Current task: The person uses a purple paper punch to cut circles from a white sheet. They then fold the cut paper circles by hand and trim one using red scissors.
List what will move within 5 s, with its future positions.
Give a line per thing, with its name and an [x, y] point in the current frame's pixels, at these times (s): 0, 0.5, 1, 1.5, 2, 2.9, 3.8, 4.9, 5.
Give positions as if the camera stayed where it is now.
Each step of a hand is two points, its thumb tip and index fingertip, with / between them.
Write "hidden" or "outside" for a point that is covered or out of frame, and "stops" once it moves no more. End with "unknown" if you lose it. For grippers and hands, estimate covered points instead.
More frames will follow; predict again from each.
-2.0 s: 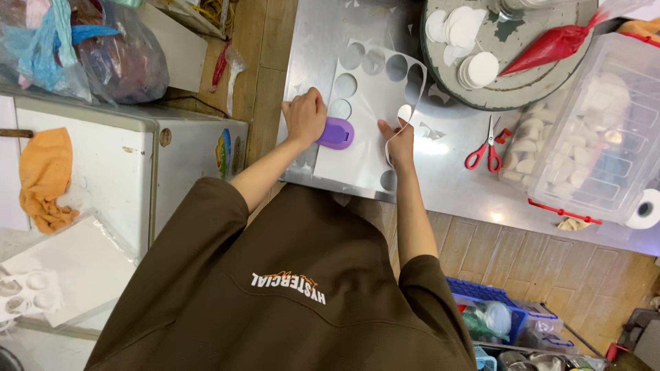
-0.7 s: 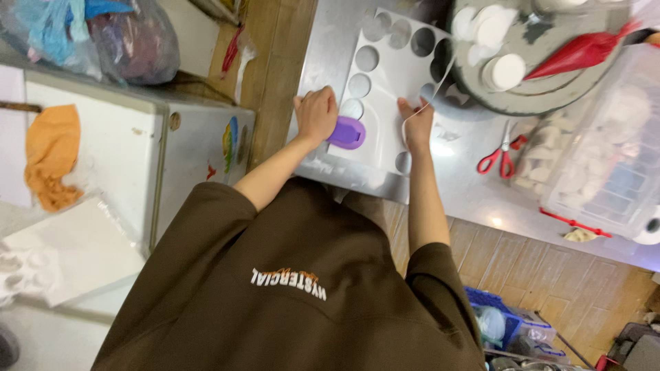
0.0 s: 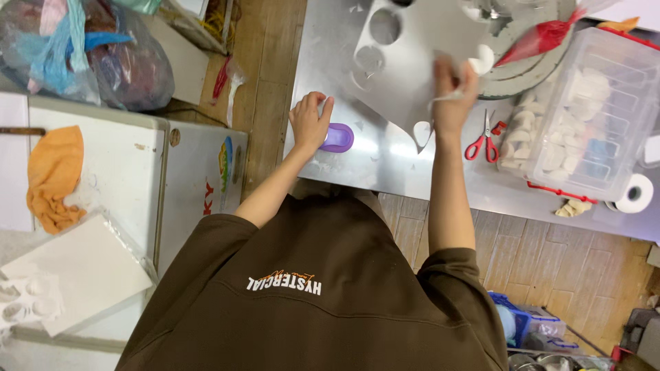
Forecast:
purple paper punch: [333, 137] [334, 150] [343, 147] [344, 140] [343, 133] stops
white sheet with punched holes: [418, 57] [505, 146] [425, 183] [415, 176] [418, 171] [387, 171] [384, 151] [385, 144] [383, 140]
left hand: [333, 102]/[325, 98] [405, 134]/[406, 135] [360, 119]/[358, 112] [357, 109]/[348, 108] [355, 102]/[347, 103] [343, 99]/[338, 108] [346, 98]/[335, 80] [343, 103]/[333, 83] [344, 104]/[334, 85]
right hand: [440, 63]/[448, 60] [478, 169]/[478, 161] [396, 186]/[385, 186] [392, 181]/[387, 181] [389, 178]/[387, 179] [362, 180]/[358, 183] [365, 159]/[362, 162] [366, 152]/[361, 156] [366, 147]/[361, 148]

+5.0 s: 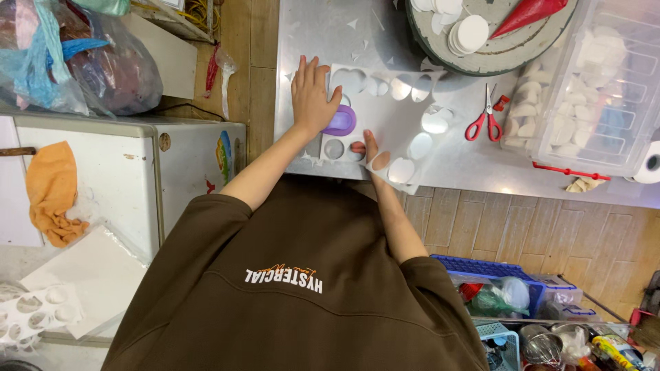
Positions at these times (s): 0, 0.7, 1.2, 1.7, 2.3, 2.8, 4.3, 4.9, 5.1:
purple paper punch: [336, 120] [337, 122] [336, 118] [333, 123] [333, 123] [333, 123] [310, 103] [305, 85] [298, 94]
white sheet with punched holes: [384, 124] [384, 116] [429, 122] [494, 159] [493, 143] [572, 136] [596, 118] stops
left hand: [338, 89]/[326, 69] [326, 89]/[326, 75] [336, 84]/[324, 72] [408, 157]/[418, 135] [461, 185]/[454, 182] [518, 164]/[512, 162] [313, 96]/[298, 90] [309, 97]/[288, 73] [295, 116]/[276, 95]
right hand: [366, 132]/[361, 133] [368, 125]/[359, 131] [411, 137]/[407, 140] [457, 175]/[443, 174] [509, 211]/[518, 205] [585, 182]/[582, 196] [401, 186]/[408, 185] [339, 119]/[343, 101] [329, 130]/[335, 109]

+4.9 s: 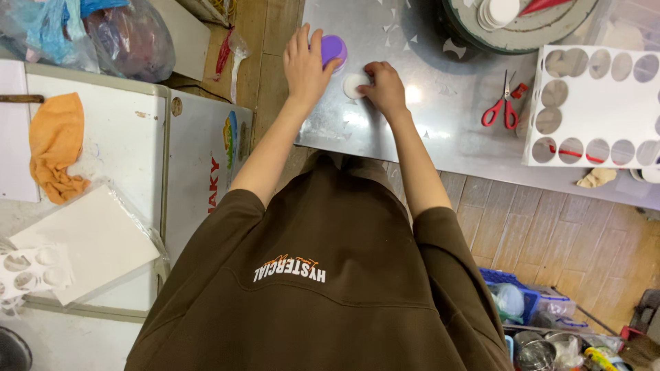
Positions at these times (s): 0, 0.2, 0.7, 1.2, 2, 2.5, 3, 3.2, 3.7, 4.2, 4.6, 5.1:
stack of white paper circles: [355, 86] [349, 95] [362, 106] [449, 107] [468, 70] [410, 91] [427, 88] [447, 94] [463, 90] [465, 70] [505, 21] outside
left hand: [337, 60]/[319, 32] [324, 76]/[308, 50] [361, 105]/[357, 86] [444, 117]/[451, 84] [461, 68]/[451, 61] [399, 82]/[394, 84] [428, 82]/[418, 72] [449, 86]/[435, 76] [479, 102]/[476, 81] [484, 79]/[482, 59] [520, 49]/[514, 10] [522, 42]/outside
right hand: [362, 89]/[368, 70] [350, 101]/[357, 80] [360, 117]/[373, 89] [444, 121]/[477, 93] [472, 84]/[481, 59] [427, 97]/[425, 93] [439, 87]/[439, 84] [475, 77]/[440, 93] [479, 89]/[451, 94] [482, 74]/[478, 69] [533, 20]/[535, 17] outside

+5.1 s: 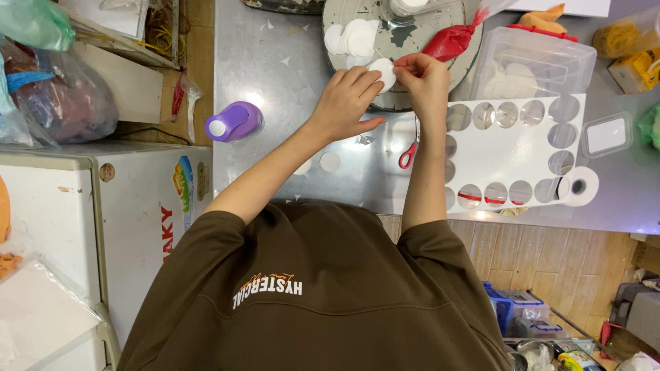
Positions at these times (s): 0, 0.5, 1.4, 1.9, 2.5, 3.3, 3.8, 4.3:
stack of white paper circles: [302, 166] [302, 166] [295, 154] [328, 144] [335, 159] [325, 163] [329, 161] [365, 158]
left hand: [379, 122]/[380, 86] [370, 106]/[372, 88] [294, 169]/[282, 153] [308, 142]/[309, 143] [309, 174]/[318, 147] [309, 171]/[304, 160] [304, 164]/[296, 161] [286, 146]/[279, 133]
right hand: [398, 69]/[398, 66] [382, 106]/[388, 108] [294, 165]/[298, 147] [326, 164]/[328, 146] [336, 168]/[330, 149] [325, 174]/[330, 147] [334, 168]/[342, 160] [365, 157]/[368, 150]

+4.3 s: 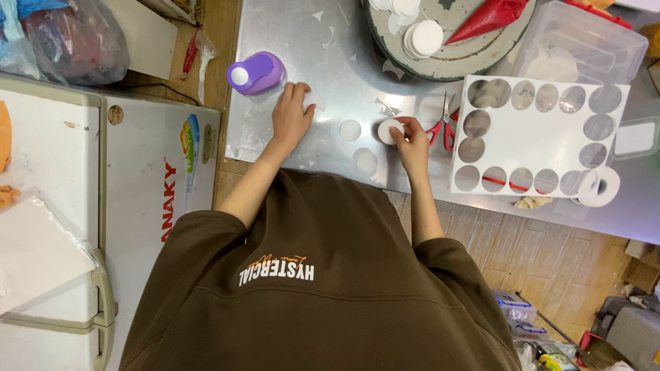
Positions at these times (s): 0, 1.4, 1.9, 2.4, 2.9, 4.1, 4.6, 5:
stack of white paper circles: [391, 131] [387, 114] [384, 113] [362, 81] [382, 93] [384, 139] [384, 116] [371, 106]
white paper circle: [351, 130] [351, 130] [351, 130] [351, 130] hidden [350, 134] [339, 84] [359, 104]
left hand: [313, 107]/[309, 92] [377, 124]/[376, 117] [378, 115]/[376, 99] [356, 89]/[350, 75] [383, 103]/[379, 63] [350, 143]/[347, 123] [348, 99]/[338, 70] [364, 118]/[354, 92]
right hand: [393, 128]/[397, 121] [400, 124]/[400, 108] [394, 123]/[399, 110] [402, 118]/[408, 105] [395, 109]/[396, 96] [380, 133]/[375, 120] [386, 120]/[386, 116] [385, 117]/[386, 113]

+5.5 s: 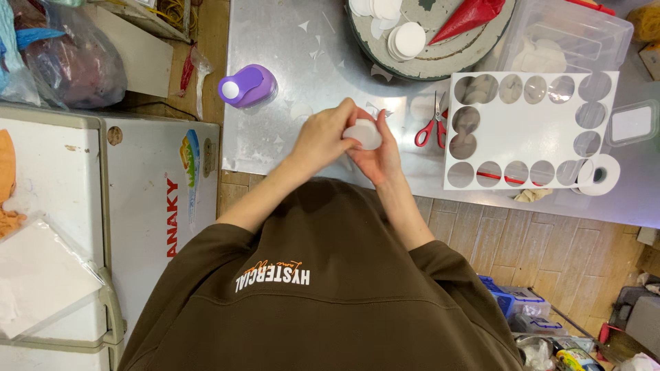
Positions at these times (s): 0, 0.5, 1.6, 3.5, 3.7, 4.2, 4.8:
stack of white paper circles: [362, 134] [368, 138] [366, 133] outside hidden hidden hidden
white paper circle: [301, 110] [301, 110] [301, 110] [301, 110] [307, 108] [321, 109] [338, 137]
left hand: [359, 142]/[349, 118] [367, 146]/[364, 127] [363, 151]/[363, 133] [304, 118]/[299, 99] [306, 117]/[300, 95] [323, 114]/[320, 108] [332, 130]/[335, 124]
right hand: [387, 109]/[356, 110] [389, 114]/[365, 107] [386, 134]/[359, 123] outside [396, 72]/[394, 59] [344, 151]/[348, 136] [349, 141]/[352, 130]

